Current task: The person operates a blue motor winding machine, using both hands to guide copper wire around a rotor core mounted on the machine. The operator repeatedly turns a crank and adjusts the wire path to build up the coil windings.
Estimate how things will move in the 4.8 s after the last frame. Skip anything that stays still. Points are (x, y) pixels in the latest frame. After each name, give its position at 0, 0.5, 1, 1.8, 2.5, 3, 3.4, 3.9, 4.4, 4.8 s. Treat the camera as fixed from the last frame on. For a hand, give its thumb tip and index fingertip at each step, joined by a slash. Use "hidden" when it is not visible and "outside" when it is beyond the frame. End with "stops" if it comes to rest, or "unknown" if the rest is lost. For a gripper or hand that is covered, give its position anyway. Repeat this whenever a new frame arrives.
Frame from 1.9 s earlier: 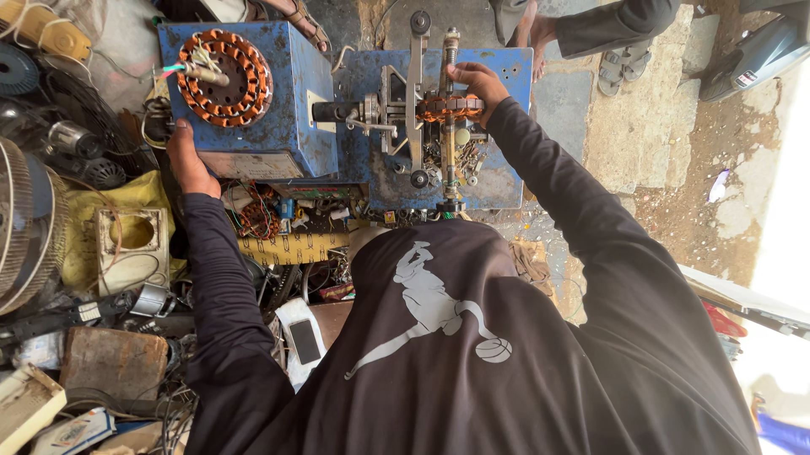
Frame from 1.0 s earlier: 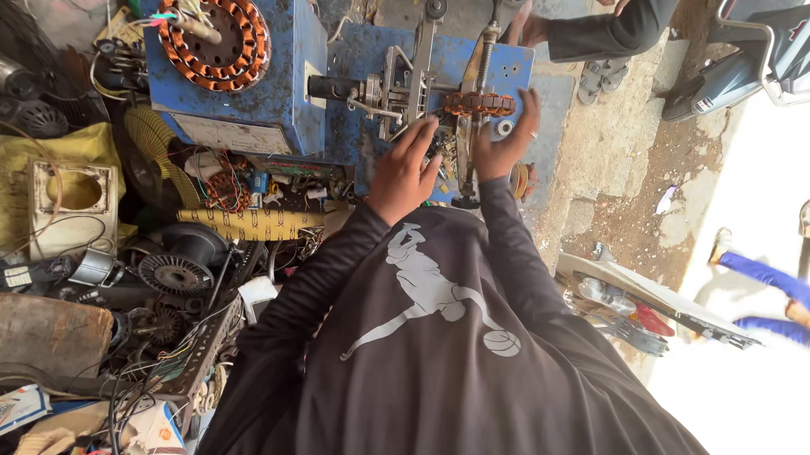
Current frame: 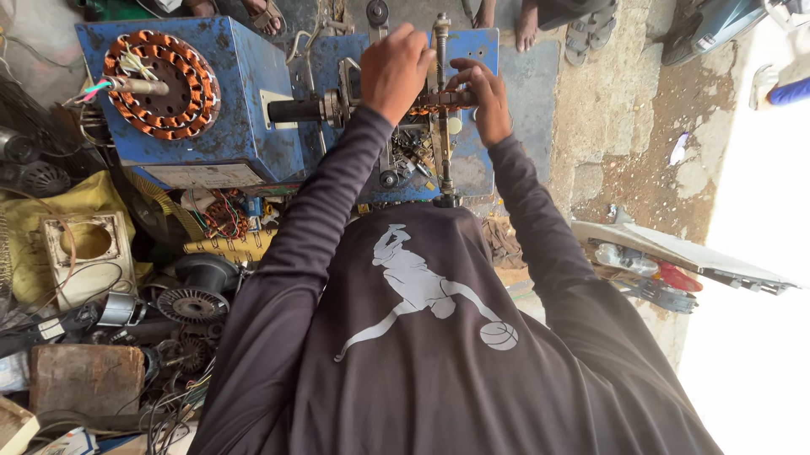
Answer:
copper-wound motor core on steel shaft: (443, 101) (436, 106) (438, 100) (428, 101) (426, 94) (418, 89) (417, 90) (428, 91) stops
metal lever with two black knobs: (382, 107) (374, 99) (372, 117) (367, 114) hidden hidden hidden (387, 97) stops
left hand: (435, 51)/(421, 55) (434, 162)/(438, 138) (415, 76)/(396, 72) (413, 33)/(402, 31) unknown
right hand: (477, 68)/(453, 75) (453, 77)/(447, 89) (415, 137)/(423, 108) (464, 86)/(460, 93) (461, 74)/(453, 70) (433, 86)/(435, 72) (429, 85)/(425, 72) (453, 30)/(439, 61) (456, 33)/(442, 59) (430, 52)/(427, 53)

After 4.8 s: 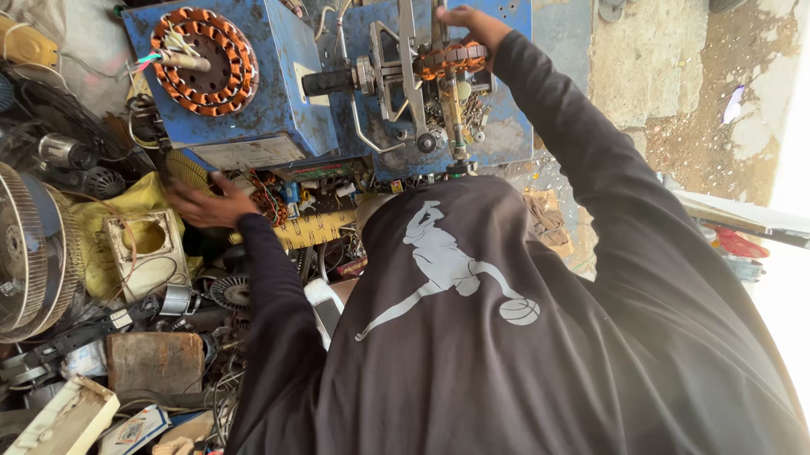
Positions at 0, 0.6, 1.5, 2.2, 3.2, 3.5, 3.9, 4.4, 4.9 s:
left hand: (223, 174)/(188, 181) (352, 171)/(349, 174) (165, 120)/(169, 114) (169, 116)/(167, 112) (161, 111)/(166, 111) (164, 114)/(174, 119) (166, 116)/(179, 129) stops
right hand: (448, 17)/(445, 20) (439, 25)/(445, 23) (435, 17)/(441, 4) stops

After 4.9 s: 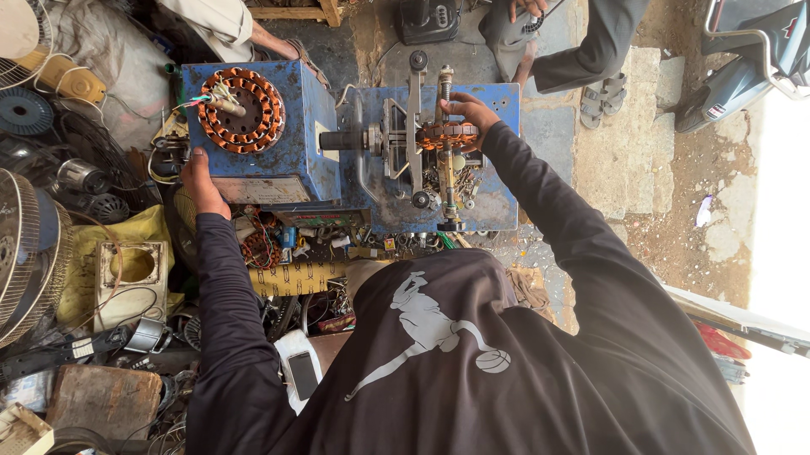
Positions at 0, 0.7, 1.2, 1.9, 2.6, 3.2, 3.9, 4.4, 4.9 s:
left hand: (197, 151)/(206, 161) (197, 148)/(201, 153) (199, 141)/(206, 144) (200, 140)/(212, 153) (203, 139)/(214, 156) (204, 142)/(215, 143) stops

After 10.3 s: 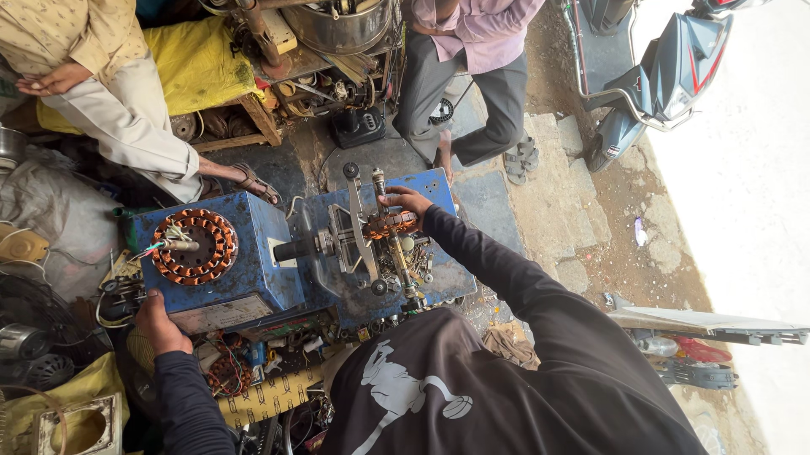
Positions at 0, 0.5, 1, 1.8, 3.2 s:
copper-wound motor core on steel shaft: (390, 225) (389, 224) (389, 224) (392, 215) (402, 208)
left hand: (153, 291)/(165, 293) (153, 291)/(165, 289) (152, 290)/(162, 284) (147, 291)/(147, 285) (400, 237)/(402, 234)
right hand: (382, 199)/(383, 190) (382, 197)/(382, 189) (381, 197)/(381, 189) (414, 185)/(419, 181) (422, 219)/(420, 208)

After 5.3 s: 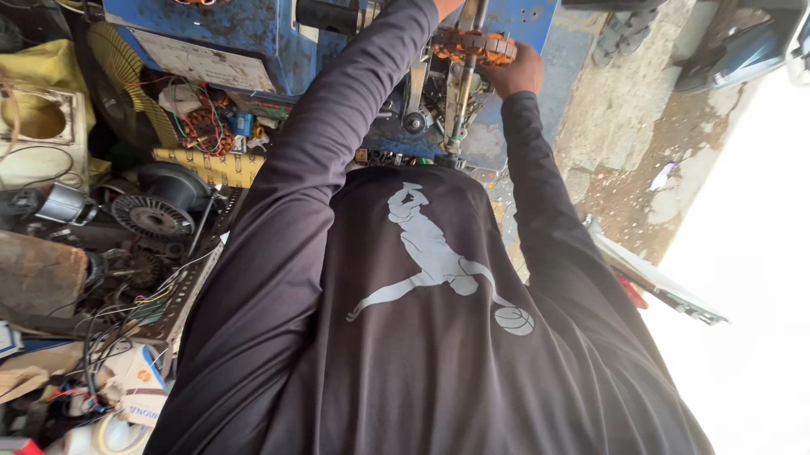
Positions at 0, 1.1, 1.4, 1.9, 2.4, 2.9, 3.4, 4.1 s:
copper-wound motor core on steel shaft: (472, 47) (467, 45) (472, 60) (481, 59) (494, 69) (486, 58) (477, 57) (472, 50)
right hand: (488, 55)/(511, 45) (476, 47)/(472, 38) (510, 6)/(491, 7) outside/(499, 10) (506, 25)/(509, 9) (494, 15)/(501, 2) (488, 11)/(484, 5) (486, 12)/(477, 16)

